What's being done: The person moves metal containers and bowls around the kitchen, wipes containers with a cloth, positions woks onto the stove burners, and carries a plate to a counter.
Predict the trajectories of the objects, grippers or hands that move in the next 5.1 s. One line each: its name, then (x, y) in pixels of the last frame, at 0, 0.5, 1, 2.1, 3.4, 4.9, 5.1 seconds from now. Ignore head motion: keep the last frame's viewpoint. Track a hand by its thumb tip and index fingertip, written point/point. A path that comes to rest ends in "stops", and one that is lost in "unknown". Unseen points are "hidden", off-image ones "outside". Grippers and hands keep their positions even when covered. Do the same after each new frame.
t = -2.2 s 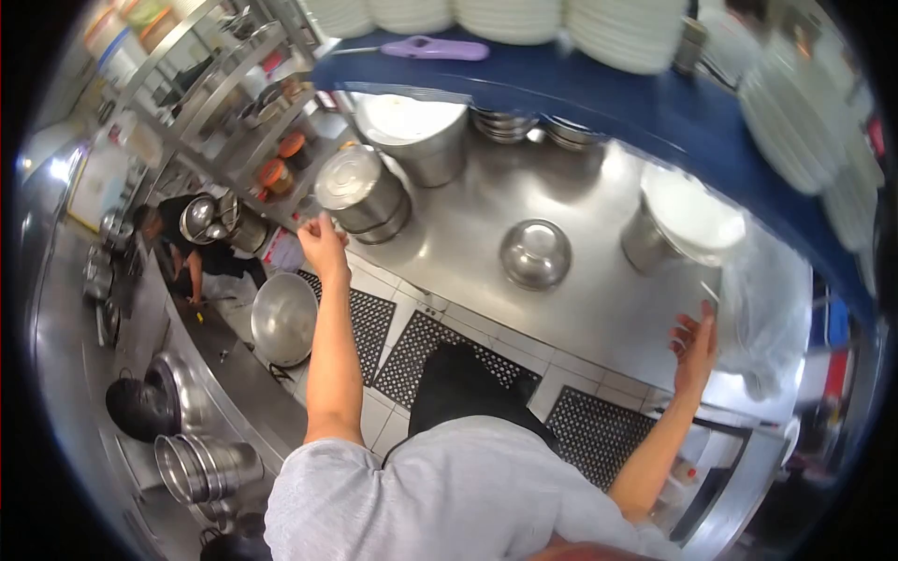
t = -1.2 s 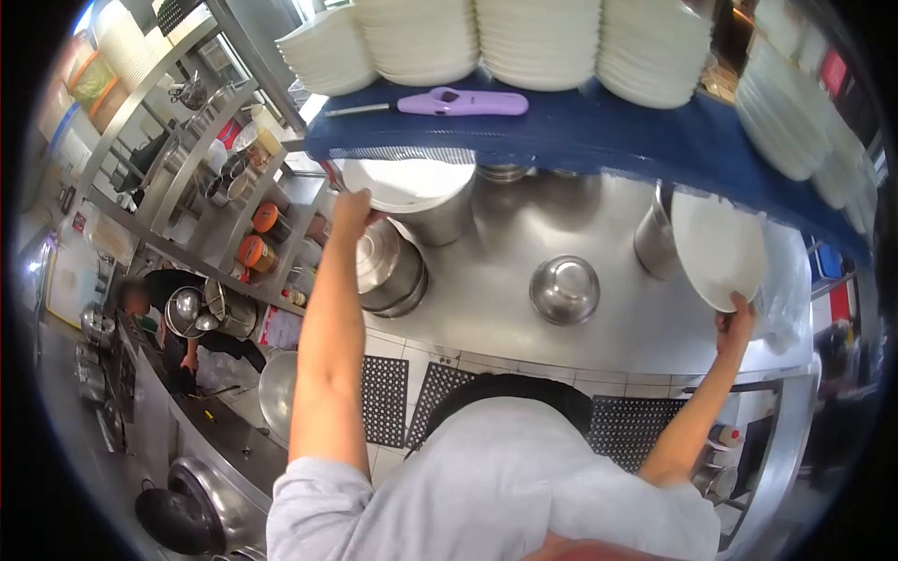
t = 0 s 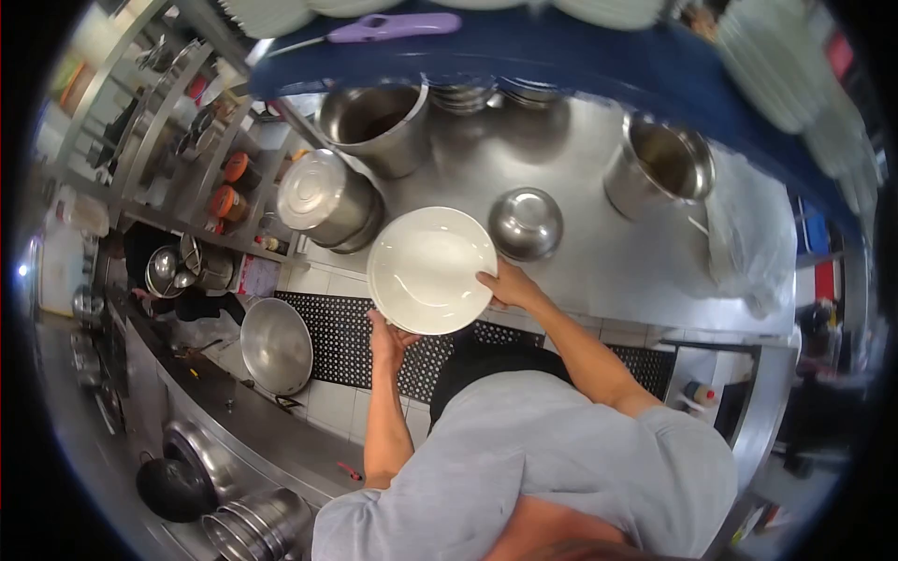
large white plate: (444, 258) (441, 245) (440, 248) (427, 240) (453, 237) (446, 229) (446, 229)
large white plate: (432, 269) (436, 230) (431, 232) (449, 236) (565, 274) (723, 367) (721, 363)
steel pot of dark sauce: (379, 126) (379, 126) (402, 128) (630, 284) (699, 387) hidden hidden
left hand: (386, 311)/(390, 301) (405, 267)/(398, 262) (402, 263)/(397, 259) (431, 281)/(425, 270) (559, 330)/(539, 324) (647, 362)/(642, 361) (606, 386)/(601, 384)
right hand: (488, 273)/(488, 253) (460, 139)/(477, 129) (438, 150)/(442, 140) (664, 339)/(667, 312) (691, 400)/(689, 397) (709, 384)/(703, 384) (709, 379)/(703, 380)

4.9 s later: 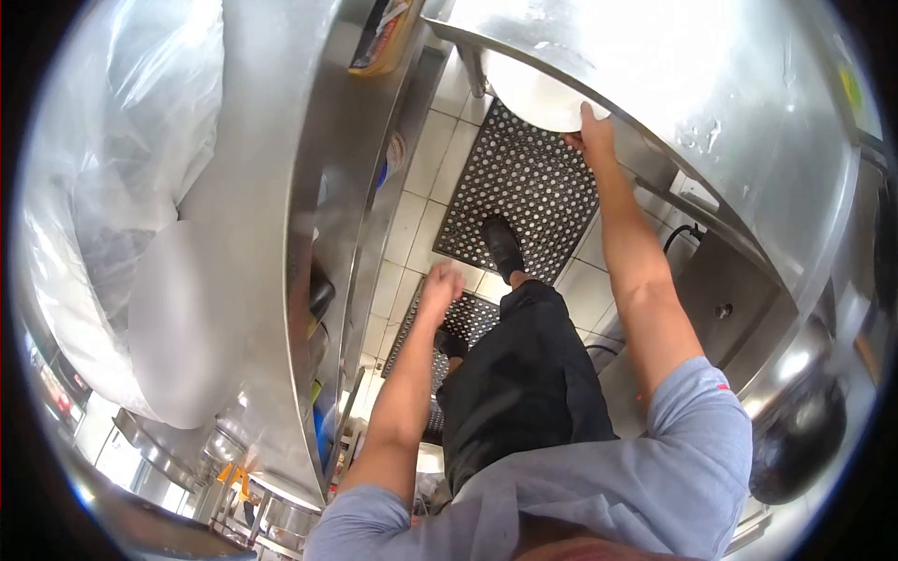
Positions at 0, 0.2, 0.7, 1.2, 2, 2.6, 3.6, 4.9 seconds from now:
large white plate: (540, 91) (531, 79) (545, 70) stops
steel pot of yellow oil: (161, 446) (161, 446) (161, 446) (161, 446) (171, 449) (221, 491) outside hidden
small white cloth: hidden hidden hidden hidden hidden (173, 446) (164, 369) (373, 529)
left hand: (454, 268)/(454, 263) (460, 357)/(460, 351) (493, 438)/(507, 433) (389, 468)/(393, 459) (417, 496)/(422, 492) (252, 488)/(245, 480) (174, 360)/(161, 350) (366, 517)/(363, 508)
right hand: (579, 103)/(573, 114) (572, 88)/(568, 98) (529, 321)/(522, 312) (461, 399)/(474, 394) (181, 476)/(179, 454) (264, 529)/(249, 509) outside (737, 316)/(718, 305)

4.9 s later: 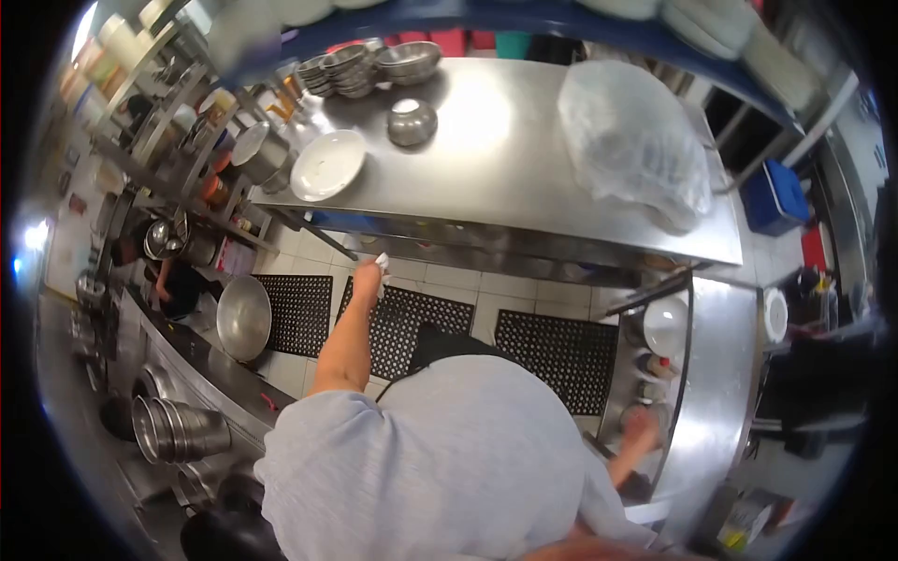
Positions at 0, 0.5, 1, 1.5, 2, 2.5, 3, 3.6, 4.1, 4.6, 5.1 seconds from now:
empty steel pot: (260, 151) (260, 151) (260, 151) (240, 190) (253, 373) (336, 389) (362, 353) (290, 389) (361, 462) (474, 550) outside
empty steel pot: (287, 178) (287, 178) (287, 178) (258, 224) (252, 422) (347, 417) (365, 369) (291, 390) (344, 469) outside outside
small steel cup: hidden hidden hidden hidden (268, 319) (307, 298) (340, 284) (233, 388) (332, 477) outside outside
small white cloth: (380, 271) (315, 297) (267, 234) (249, 226) (261, 406) (312, 376) (345, 356) hidden hidden hidden (612, 537)
left hand: (380, 265)/(385, 262) (319, 287)/(322, 282) (264, 227)/(273, 227) (240, 229)/(246, 220) (257, 420)/(258, 414) (330, 407)/(337, 408) (355, 361)/(354, 364) (279, 394)/(277, 397) (340, 476)/(338, 476) (490, 553)/(491, 557) (615, 540)/(597, 537)
right hand: (654, 426)/(648, 420) (440, 292)/(445, 288) (260, 125)/(271, 118) (242, 157)/(245, 166) (256, 300)/(266, 305) (339, 304)/(330, 293) (351, 294)/(351, 290) (248, 372)/(244, 372) (325, 451)/(339, 456) outside outside

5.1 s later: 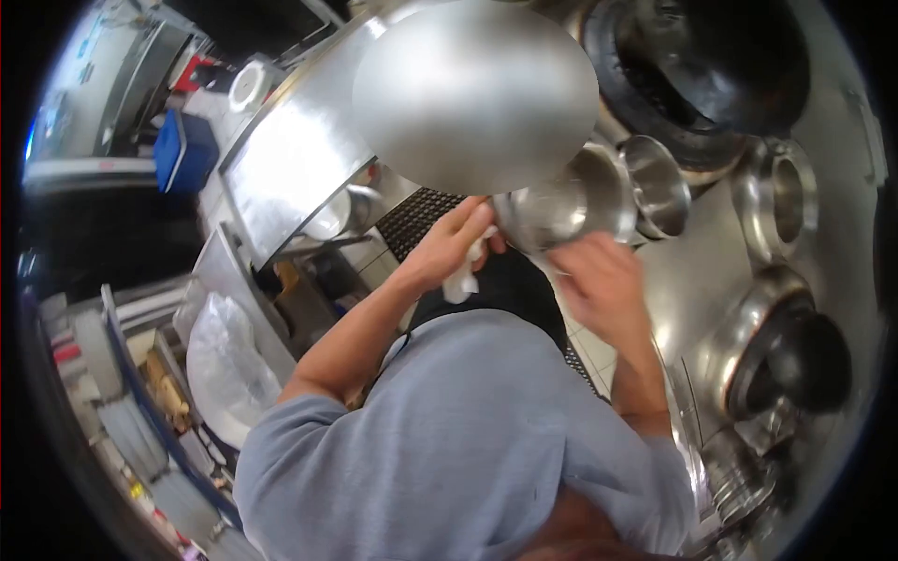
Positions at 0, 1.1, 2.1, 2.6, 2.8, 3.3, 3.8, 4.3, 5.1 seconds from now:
empty steel pot: (645, 189) (645, 189) (543, 105) (451, 17) (447, 25) (471, 14) (525, 78) (664, 3) (796, 99)
empty steel pot: (657, 187) (657, 187) (556, 90) outside (448, 4) outside (816, 267) (829, 262) (825, 267)
small steel cup: (564, 205) (485, 241) (675, 52) outside outside stops
small white cloth: (464, 276) (415, 222) (470, 131) (411, 41) (408, 32) (400, 9) (473, 72) (630, 53) (789, 80)
left hand: (485, 203)/(508, 207) (414, 207)/(416, 206) (496, 86)/(504, 66) (410, 10)/(409, 7) (399, 11)/(392, 8) outside (497, 25)/(501, 43) outside (801, 77)/(798, 70)
right hand: (564, 271)/(561, 259) (482, 261)/(486, 260) (689, 79)/(693, 74) outside outside (535, 5)/(545, 9) (804, 289)/(799, 285) (824, 267)/(818, 266) (829, 265)/(829, 265)

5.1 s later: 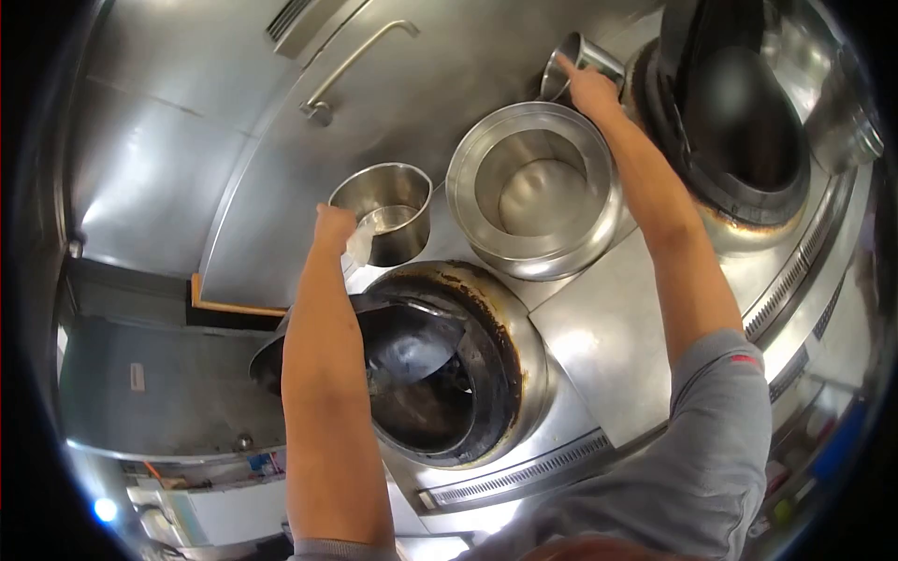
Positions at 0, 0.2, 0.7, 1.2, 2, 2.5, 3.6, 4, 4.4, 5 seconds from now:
empty steel pot: (382, 215) (396, 210) (405, 230) (408, 226) (420, 221) stops
empty steel pot: (579, 70) (575, 70) (572, 77) (572, 83) (572, 83) (572, 83) (572, 83) (570, 77) (562, 50) hidden
small white cloth: (361, 243) (374, 241) (325, 230) (476, 534) (557, 530) (759, 478) (851, 321) hidden hidden hidden
left hand: (346, 228)/(341, 225) (359, 237)/(354, 234) (343, 167)/(344, 162) (475, 516)/(478, 508) (543, 518)/(550, 497) (742, 470)/(752, 451) (646, 141)/(639, 131) (601, 96)/(597, 91) (585, 65)/(581, 63) unknown
right hand: (576, 79)/(574, 72) (575, 82)/(573, 77) (600, 103)/(602, 97) (420, 240)/(415, 226) (559, 545)/(550, 532) (773, 495)/(785, 475) (854, 318)/(848, 312) (820, 307)/(817, 315) (813, 289)/(811, 305) unknown

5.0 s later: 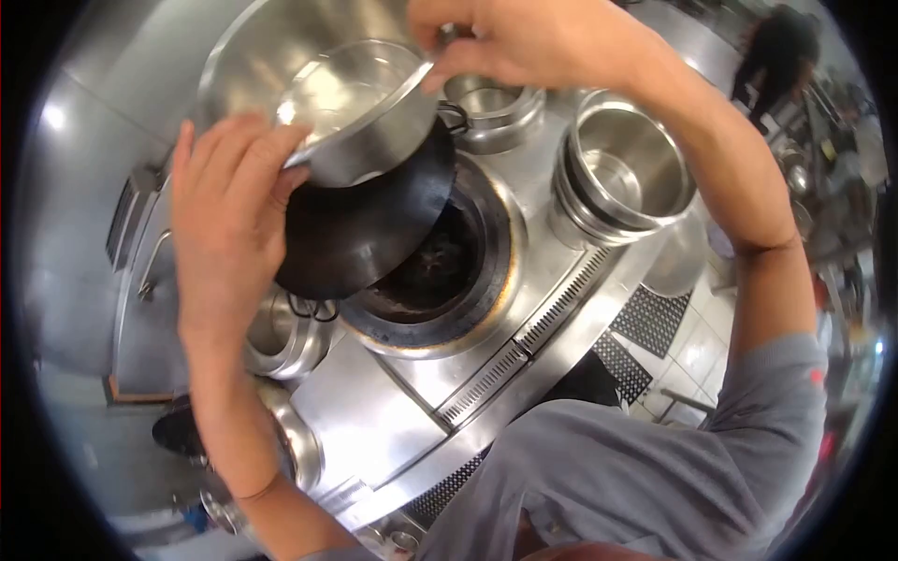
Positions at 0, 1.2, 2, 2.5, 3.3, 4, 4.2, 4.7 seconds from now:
empty steel pot: (323, 87) (390, 111) stops
black wok: (362, 217) (362, 217) (362, 217) (362, 217) (353, 205) (382, 326) (400, 295) (414, 261)
left hand: (269, 179)/(294, 134) (540, 466)/(540, 464) (485, 456)/(482, 449) (489, 519)/(491, 520) (497, 514)/(489, 512) (424, 508)/(431, 504) (458, 508)/(465, 507) (457, 501)/(459, 497)
right hand: (446, 75)/(466, 41) outside outside (383, 454)/(378, 444) (294, 316)/(310, 304) (376, 440)/(383, 428) (443, 428)/(439, 415) (476, 368)/(476, 354)

